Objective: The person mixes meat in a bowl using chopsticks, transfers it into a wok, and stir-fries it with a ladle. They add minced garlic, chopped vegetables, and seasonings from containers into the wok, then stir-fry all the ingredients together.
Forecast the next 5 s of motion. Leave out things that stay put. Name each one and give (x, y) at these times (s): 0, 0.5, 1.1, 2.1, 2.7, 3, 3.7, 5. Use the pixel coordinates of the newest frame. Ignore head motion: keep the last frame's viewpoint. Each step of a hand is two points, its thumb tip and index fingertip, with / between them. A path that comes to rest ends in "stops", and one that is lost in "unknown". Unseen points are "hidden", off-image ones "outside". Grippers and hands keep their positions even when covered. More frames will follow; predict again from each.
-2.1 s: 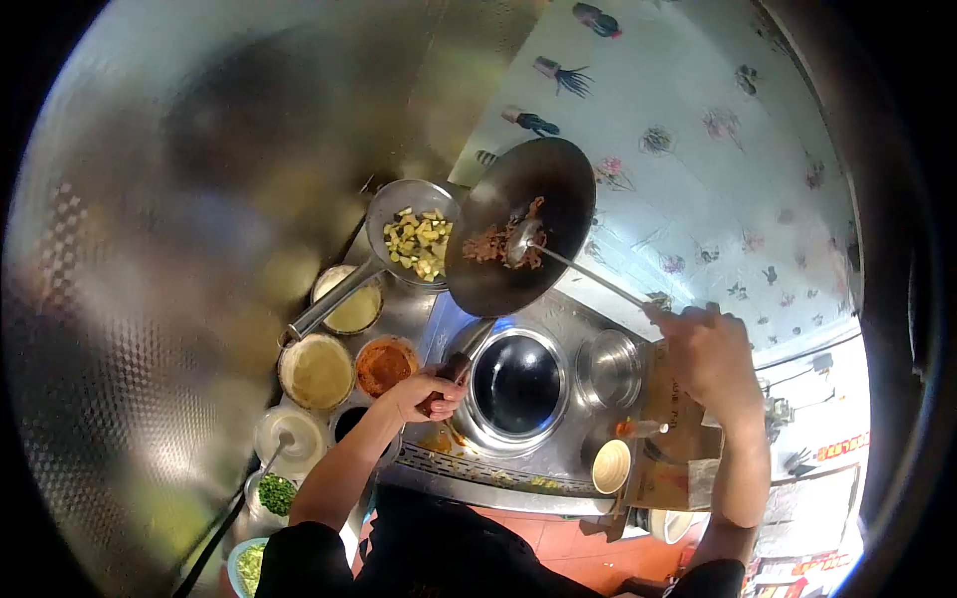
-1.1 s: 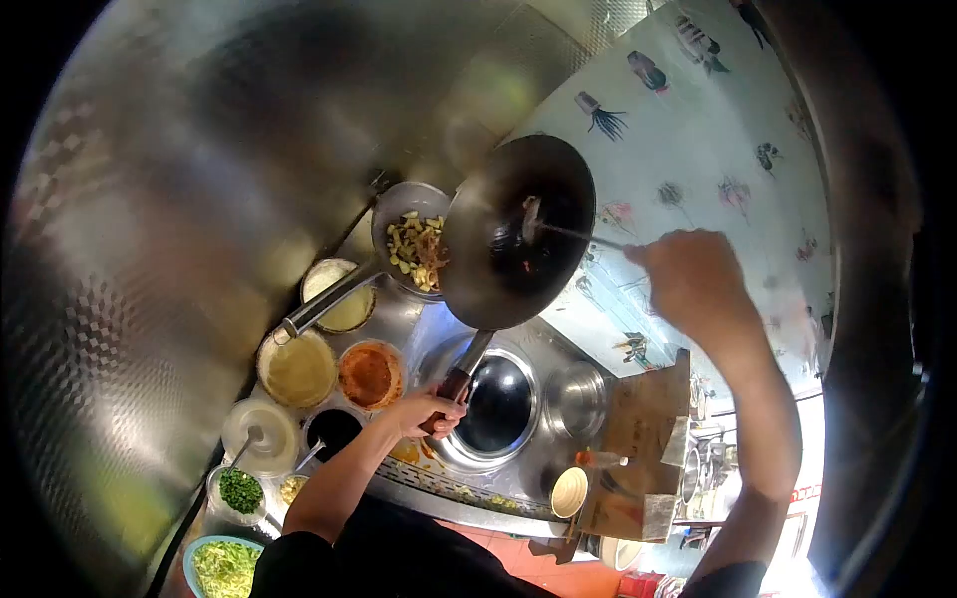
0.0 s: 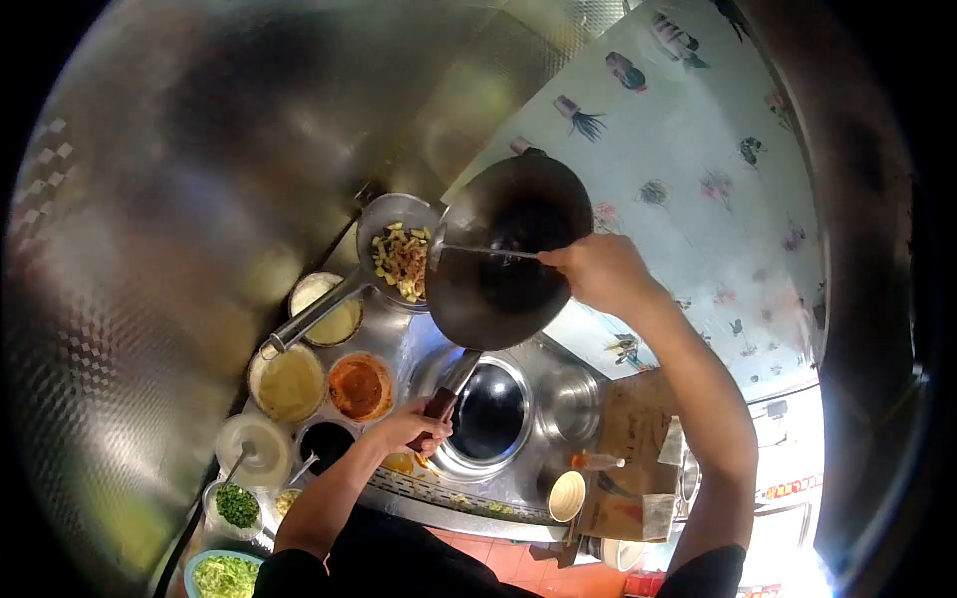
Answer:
wok with wooden handle: (508, 251) (514, 261) (516, 325) (473, 410) (481, 410) stops
long metal ladle: (487, 251) (530, 262) (604, 347) (572, 482) (551, 475) (537, 484) (545, 477) (543, 465)
left hand: (450, 432)/(447, 423) (449, 437)/(446, 427) (455, 488)/(448, 479) (487, 530)/(477, 529) (478, 552)/(463, 546) (434, 532)/(434, 541) (424, 537)/(417, 521) (422, 551)/(408, 560)
right hand: (575, 275)/(549, 260) (608, 279)/(583, 268) (657, 420)/(655, 399) (573, 527)/(560, 528) (550, 527)/(554, 534) (529, 528)/(521, 528) (536, 527)/(529, 527) (549, 529)/(545, 529)

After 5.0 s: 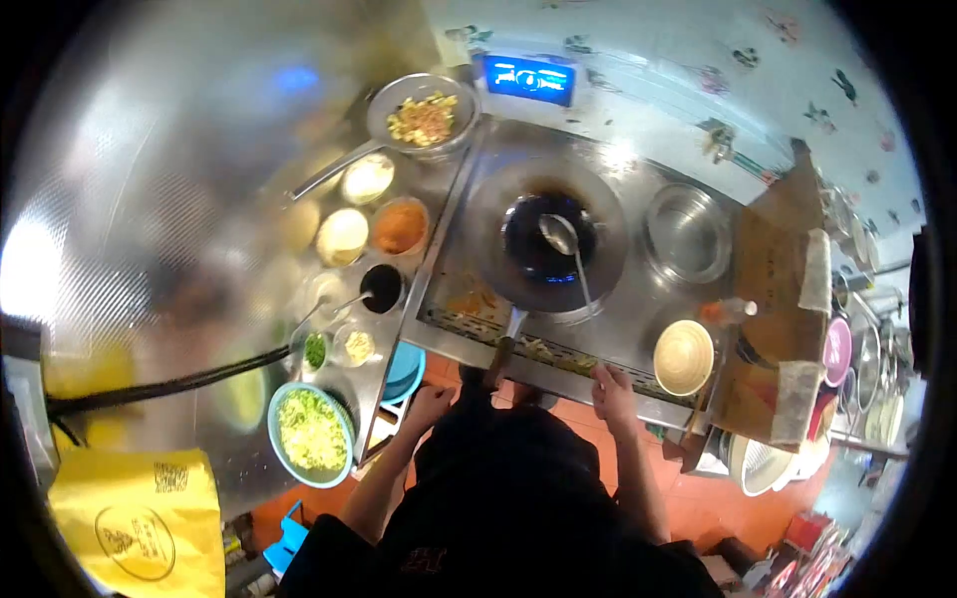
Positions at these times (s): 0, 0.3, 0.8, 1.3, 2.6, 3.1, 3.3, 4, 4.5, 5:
long metal ladle: (579, 277) (581, 285) (581, 277) (560, 259) (545, 263) (551, 257) (541, 270) (363, 350) (365, 345) (389, 349)
metal mesh strainer with handle: (420, 114) (420, 114) (420, 114) (420, 114) (416, 93) (429, 117) (417, 115) stops
left hand: (452, 389)/(445, 402) (450, 393)/(443, 407) (424, 316)/(416, 324) (323, 193)/(314, 167) (316, 189)/(317, 184) (328, 195)/(326, 193) (298, 184)/(292, 181) (345, 362)/(352, 366) (347, 364)/(353, 366) (349, 371)/(353, 370)
right hand: (596, 376)/(594, 377) (593, 370)/(596, 378) (577, 368)/(580, 375) (547, 343)/(545, 356) (528, 339)/(541, 325) (540, 344)/(550, 327) (549, 359)/(556, 343) (414, 379)/(399, 360) (412, 373)/(404, 358) (458, 380)/(442, 372)

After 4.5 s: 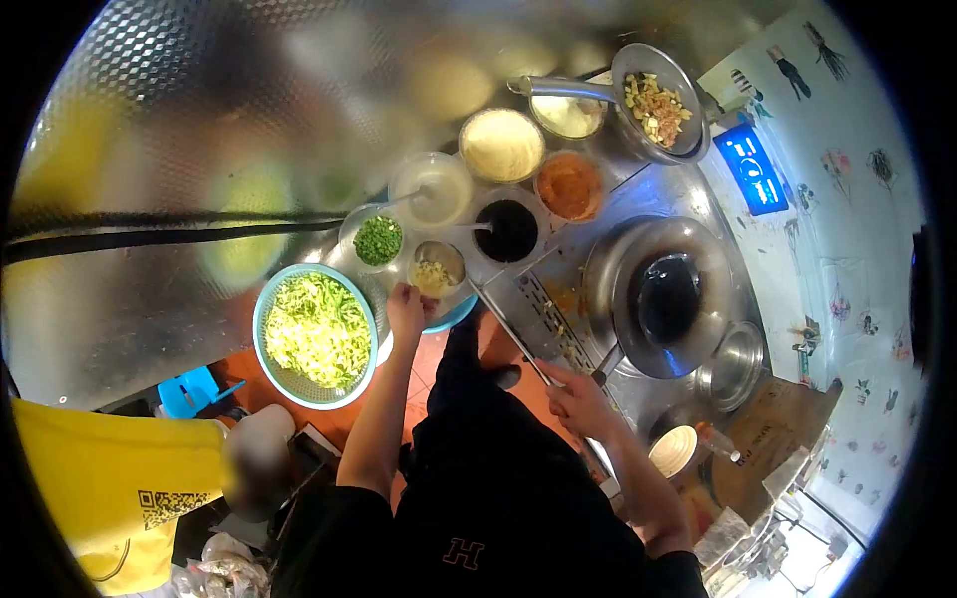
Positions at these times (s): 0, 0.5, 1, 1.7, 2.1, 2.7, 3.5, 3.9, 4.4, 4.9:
long metal ladle: (495, 315) (523, 340) (711, 361) (692, 371) (682, 368) (674, 365) (666, 372) (665, 377) (693, 382) (705, 399)
metal mesh strainer with handle: (658, 102) (658, 102) (658, 102) (658, 102) (658, 102) (658, 102) (658, 102) (666, 114) (699, 86) (674, 104)
left hand: (415, 288)/(419, 294) (416, 300)/(417, 300) (434, 319)/(439, 333) (474, 359)/(472, 368) (546, 247)/(530, 263) (611, 213)/(596, 220) (599, 135)/(592, 139) (627, 165)/(617, 170) (645, 163)/(644, 164) (626, 188)/(627, 189)
right hand: (547, 392)/(537, 362) (587, 424)/(567, 400) (665, 438)/(683, 421) (653, 430)/(665, 414) (645, 441)/(656, 422) (636, 424)/(651, 411) (620, 419)/(633, 404) (621, 422)/(633, 406) (640, 447)/(653, 433) (657, 456)/(671, 441)

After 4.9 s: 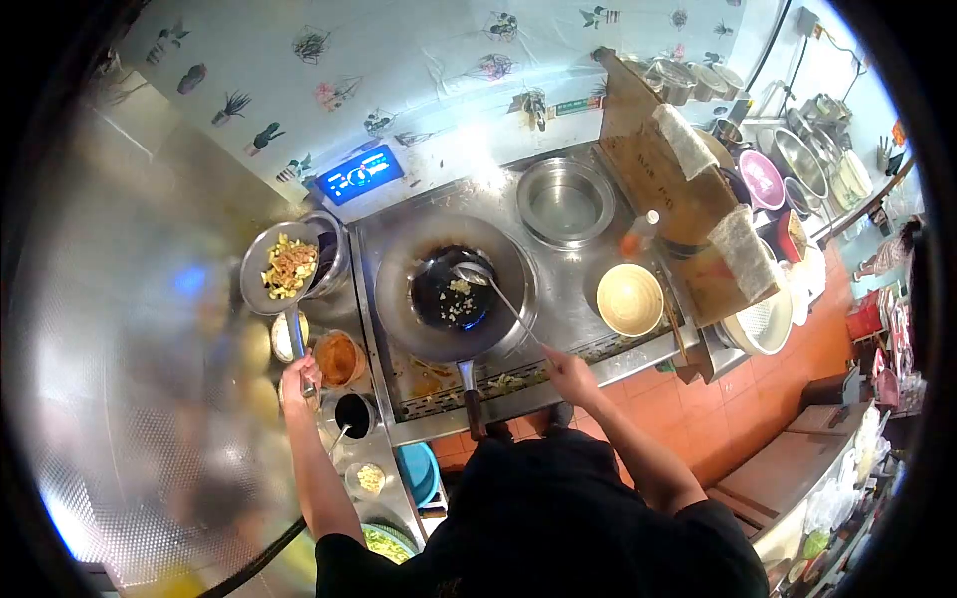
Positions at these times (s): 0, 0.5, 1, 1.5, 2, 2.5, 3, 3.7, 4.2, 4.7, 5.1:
long metal ladle: (505, 300) (476, 310) (478, 308) (499, 305) (523, 298) (519, 277) (519, 317) (512, 333) (477, 344) (482, 325) (487, 332)
metal mesh strainer with handle: (281, 268) (260, 261) (280, 266) (312, 272) (389, 264) (342, 248) (296, 261) (298, 252) stops
left hand: (303, 355)/(307, 350) (291, 357)/(293, 356) (289, 356)/(293, 350) (343, 408)/(338, 396) (403, 425)/(383, 402) (369, 414)/(355, 397) (292, 362)/(297, 355) (487, 404)/(489, 408) (468, 411)/(462, 417) (455, 419)/(450, 423) (451, 419)/(445, 427)
right hand: (549, 368)/(545, 344) (522, 379)/(516, 357) (517, 382)/(514, 358) (534, 380)/(534, 356) (561, 367)/(559, 342) (570, 341)/(559, 314) (580, 370)/(571, 355) (571, 368)/(563, 357) (537, 375)/(529, 368) (545, 360)/(538, 352) (547, 366)/(541, 359)

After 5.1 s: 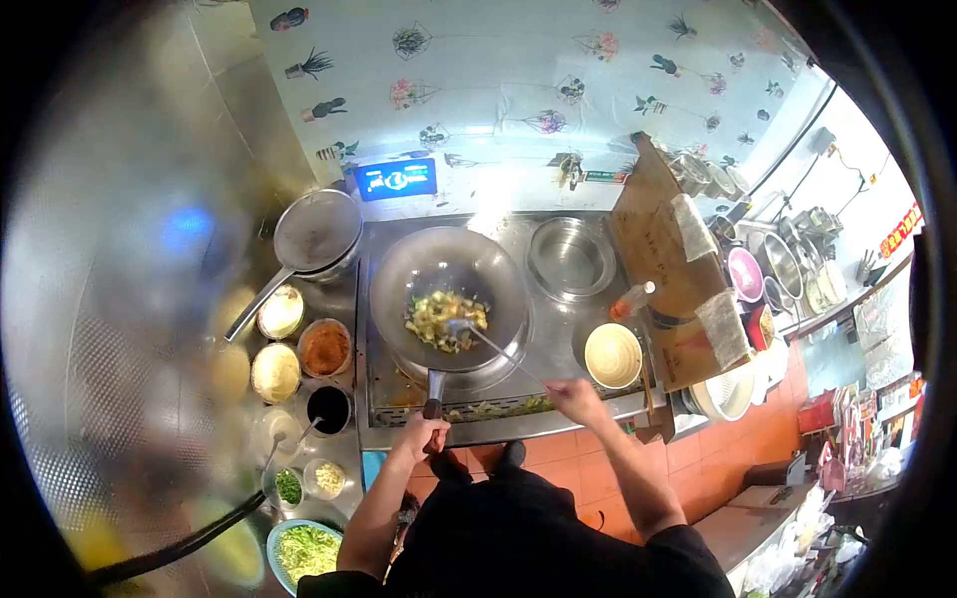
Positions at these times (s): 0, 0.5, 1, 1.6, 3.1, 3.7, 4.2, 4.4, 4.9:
wok with wooden handle: (449, 300) (449, 310) (446, 331) (452, 315) (454, 314) (457, 314) (457, 315) (453, 332) (452, 332)
long metal ladle: (499, 351) (492, 343) (511, 353) (477, 335) (529, 359) (485, 328) (493, 358) (502, 364) (531, 380)
left hand: (446, 428)/(437, 435) (447, 453)/(442, 456) (445, 459)/(441, 458) (458, 426)/(450, 430) (463, 424)/(457, 430) (470, 425)/(464, 431) (471, 425)/(466, 431) (457, 470)/(451, 474) (444, 471)/(438, 478)
right hand: (549, 392)/(543, 385) (549, 391)/(542, 380) (572, 399)/(563, 392) (528, 382)/(516, 376) (579, 391)/(569, 383) (508, 361)/(504, 353) (538, 398)/(531, 388) (554, 417)/(549, 406) (588, 427)/(579, 415)

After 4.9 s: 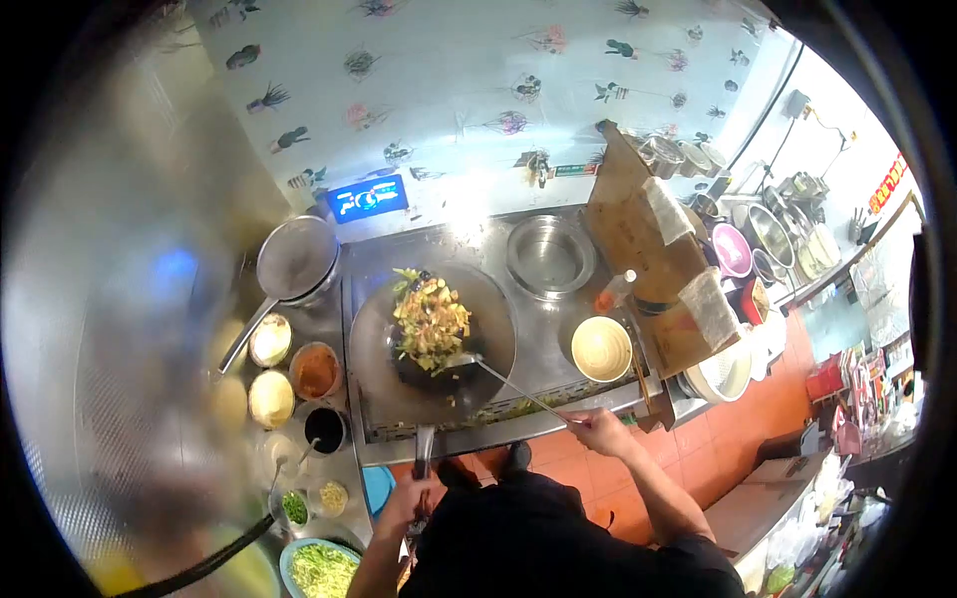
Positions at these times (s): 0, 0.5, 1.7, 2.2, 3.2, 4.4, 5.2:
wok with wooden handle: (432, 344) (437, 327) (436, 339) (437, 325) stops
long metal ladle: (508, 384) (506, 383) (514, 345) (440, 329) (470, 343) (447, 351) (489, 340)
small metal spoon: (277, 474) (277, 474) (277, 474) (277, 474) hidden (272, 483) (291, 428)
left hand: (436, 480)/(431, 487) (443, 456)/(436, 462) (454, 467)/(447, 472) (441, 432)/(444, 439) (282, 496)/(277, 484) (262, 506)/(263, 503) (273, 454)/(273, 450)
right hand: (571, 426)/(561, 414) (573, 414)/(561, 406) (584, 392)/(573, 388) (480, 361)/(475, 349) (505, 397)/(504, 380) (488, 407)/(487, 395) (527, 402)/(524, 393)

